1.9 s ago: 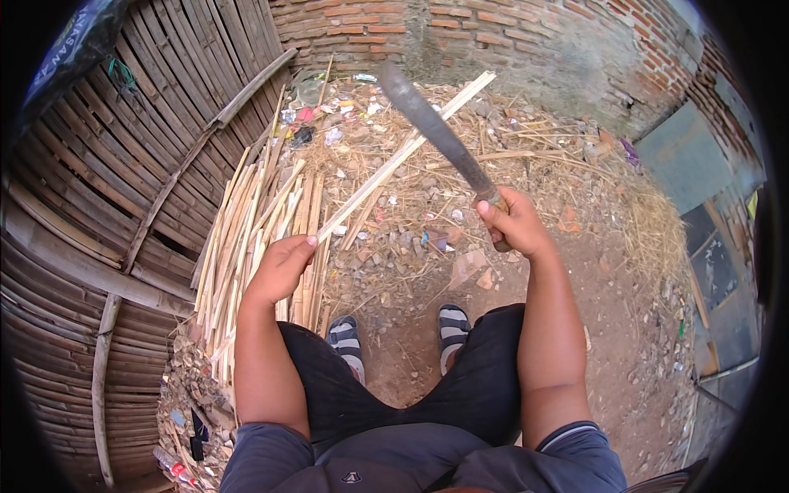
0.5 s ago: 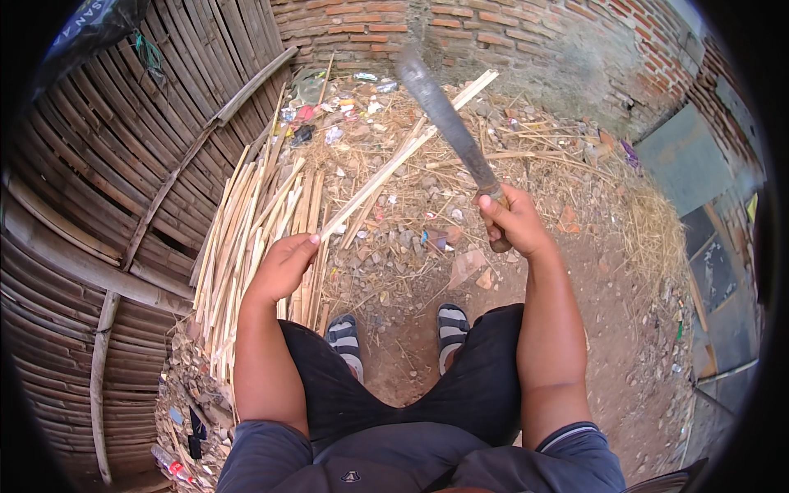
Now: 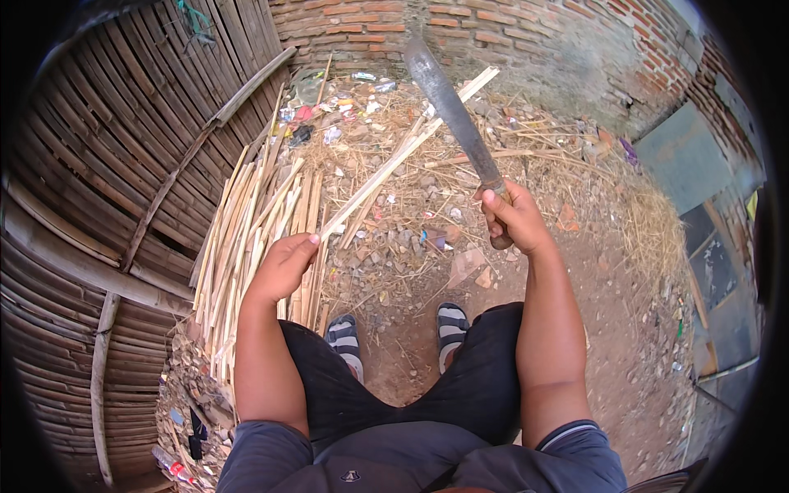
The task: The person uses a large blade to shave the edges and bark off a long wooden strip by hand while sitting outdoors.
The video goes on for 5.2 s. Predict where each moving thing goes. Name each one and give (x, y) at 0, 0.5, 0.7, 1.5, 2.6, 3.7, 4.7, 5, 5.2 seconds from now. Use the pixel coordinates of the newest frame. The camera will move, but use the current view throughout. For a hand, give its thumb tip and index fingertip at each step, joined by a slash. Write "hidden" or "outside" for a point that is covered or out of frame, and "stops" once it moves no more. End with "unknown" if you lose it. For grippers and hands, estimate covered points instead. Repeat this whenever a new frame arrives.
machete with wooden handle: (467, 137) (454, 146) (433, 153) (443, 148) (462, 134) (437, 152) stops
long pale wooden strip: (371, 185) (366, 187) (365, 188) hidden (370, 189) (377, 201) stops
right hand: (477, 194)/(477, 201) (474, 198)/(478, 206) (469, 202)/(476, 211) (470, 202)/(477, 206) (479, 194)/(494, 191) (476, 203)/(491, 196) stops

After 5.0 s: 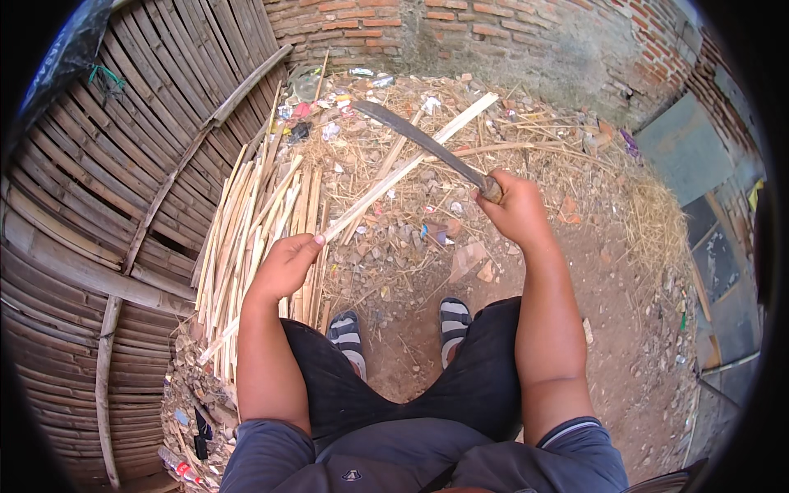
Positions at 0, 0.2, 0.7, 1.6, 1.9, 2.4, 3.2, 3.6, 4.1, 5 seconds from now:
machete with wooden handle: (433, 147) (437, 146) (436, 147) (444, 145) (442, 145) (386, 187) (412, 165) (428, 156) (432, 149) (371, 209)
left hand: (320, 239)/(312, 264) (321, 238)/(314, 264) (323, 238)/(317, 263) (325, 239)/(317, 263) (324, 238)/(316, 264) (348, 259)/(335, 263) (349, 255)/(325, 262) (344, 252)/(321, 259) stops
right hand: (473, 197)/(489, 190) (474, 198)/(489, 191) (474, 197)/(489, 191) (477, 198)/(490, 192) (476, 200)/(488, 192) (447, 221)/(457, 209) (455, 212)/(468, 204) (463, 207)/(476, 196) (467, 202)/(481, 195) (439, 231)/(451, 219)

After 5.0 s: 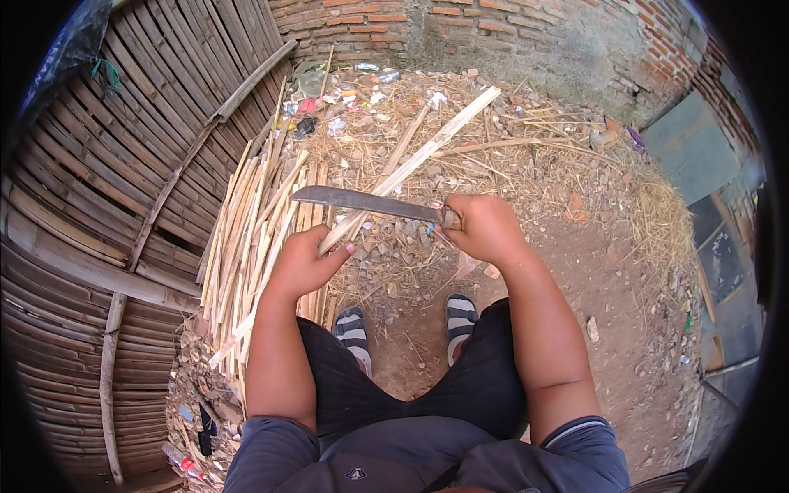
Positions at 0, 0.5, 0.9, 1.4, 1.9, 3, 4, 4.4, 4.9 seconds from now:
machete with wooden handle: (380, 205) (391, 192) (444, 148) (448, 139) (437, 149) (449, 146) (439, 128) (521, 133) (384, 179)
long pale wooden strip: (377, 194) (374, 199) (374, 199) (373, 198) (371, 196) (372, 201) (383, 220) (387, 215) (383, 172)
left hand: (350, 248)/(327, 254) (349, 247)/(327, 254) (349, 247)/(328, 251) (349, 247)/(327, 252) (349, 247)/(328, 250) (347, 250)/(327, 252) (361, 250)/(347, 245) (344, 251)/(323, 254) (341, 232)/(321, 246)
right hand: (448, 227)/(461, 215) (451, 224)/(463, 212) (474, 203)/(491, 199) (473, 198)/(494, 193) (470, 202)/(488, 196) (477, 198)/(494, 190) (422, 184)/(422, 181) (496, 152)/(491, 159) (432, 220)/(448, 205)

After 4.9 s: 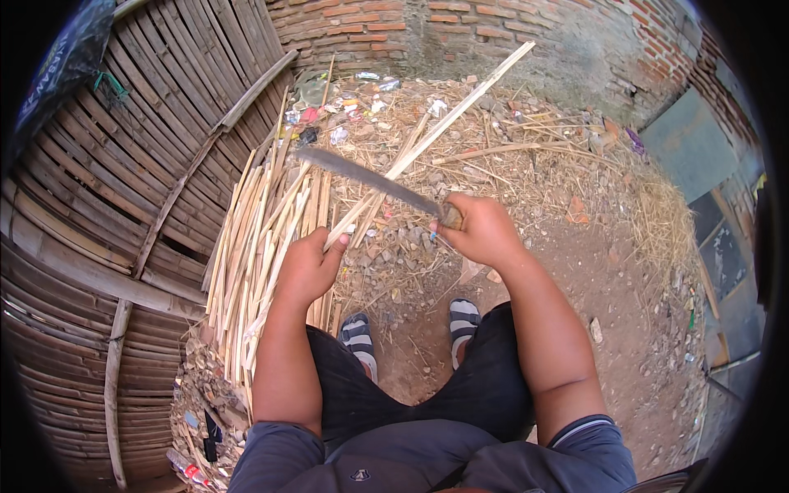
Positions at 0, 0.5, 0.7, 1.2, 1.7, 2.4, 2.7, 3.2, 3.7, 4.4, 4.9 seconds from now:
machete with wooden handle: (387, 186) (417, 162) (377, 217) (376, 212) (397, 190) (374, 220) (456, 138) (426, 161) (378, 209) (456, 135) (422, 158)
long pale wooden strip: (386, 180) (398, 194) (406, 201) (405, 193) (399, 191) (396, 193) (392, 190) (380, 185) (391, 191) (385, 186) (381, 182)
left hand: (346, 238)/(327, 253) (357, 251)/(337, 257) (361, 261)/(340, 262) (360, 254)/(336, 257) (355, 249)/(331, 253) (354, 252)/(330, 256) (355, 252)/(329, 256) (344, 250)/(321, 260) (358, 259)/(336, 264) (347, 250)/(324, 256) (341, 241)/(318, 247)
right hand: (435, 225)/(450, 211) (454, 211)/(468, 202) (439, 232)/(451, 221) (444, 229)/(455, 217) (456, 225)/(462, 213) (443, 233)/(453, 221) (476, 199)/(492, 197) (466, 217)/(472, 199) (452, 226)/(456, 215) (488, 196)/(496, 190) (474, 209)/(480, 199)

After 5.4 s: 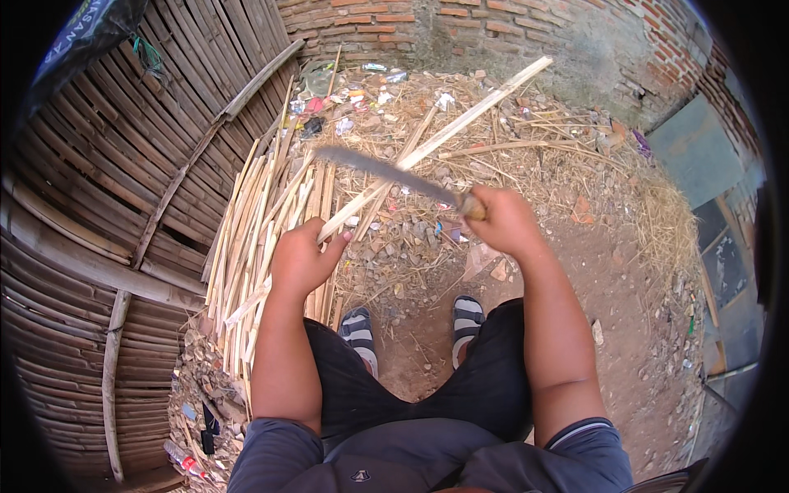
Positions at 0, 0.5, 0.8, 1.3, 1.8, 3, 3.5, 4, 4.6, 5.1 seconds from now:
machete with wooden handle: (403, 177) (376, 214) (461, 133) (457, 134) (395, 189) (402, 181) (372, 223) (371, 226) (377, 222) (398, 193)
left hand: (347, 236)/(324, 241) (349, 237)/(325, 241) (348, 235)/(324, 241) (347, 234)/(324, 241) (346, 234)/(325, 239) (353, 242)/(329, 246) (354, 241)/(332, 246) (362, 247)/(340, 253) stops
right hand: (470, 214)/(477, 206) (457, 228)/(462, 219) (490, 199)/(499, 193) (486, 200)/(497, 193) (465, 221)/(469, 209) (470, 216)/(476, 207) (457, 231)/(458, 220) (457, 231)/(460, 225) (459, 230)/(459, 221) (466, 224)/(470, 213)

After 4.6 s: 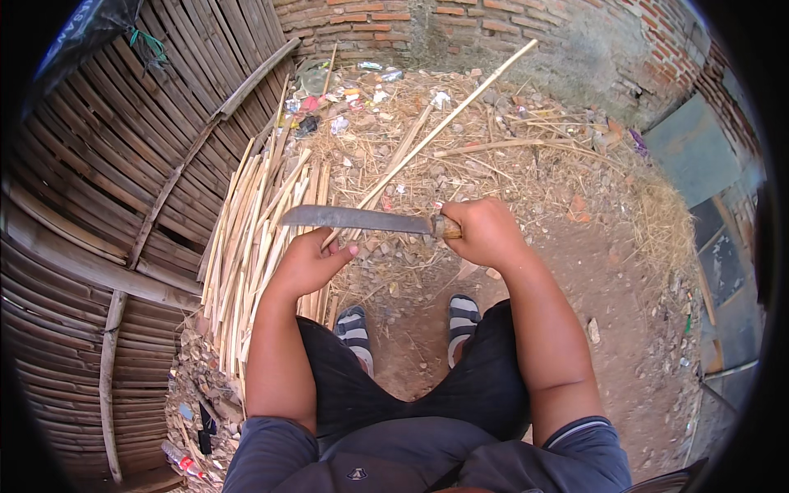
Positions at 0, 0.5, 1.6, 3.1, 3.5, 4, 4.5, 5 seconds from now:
machete with wooden handle: (372, 221) (393, 192) (441, 147) (420, 161) (376, 209) (391, 189) (428, 153) (472, 128)
long pale wooden strip: (386, 179) (384, 177) (383, 171) (377, 163) (387, 172) (385, 169) (383, 169) (377, 164)
left hand: (355, 249)/(332, 256) (353, 246)/(331, 253) (344, 233)/(319, 240) (336, 232)/(315, 234) (344, 236)/(322, 238) (342, 235)/(321, 244) stops
right hand: (454, 229)/(455, 220) (461, 223)/(466, 212) (481, 206)/(487, 198) (480, 207)/(485, 200) (457, 228)/(456, 218) (462, 223)/(467, 212) (477, 209)/(485, 199) (497, 192)/(505, 185)

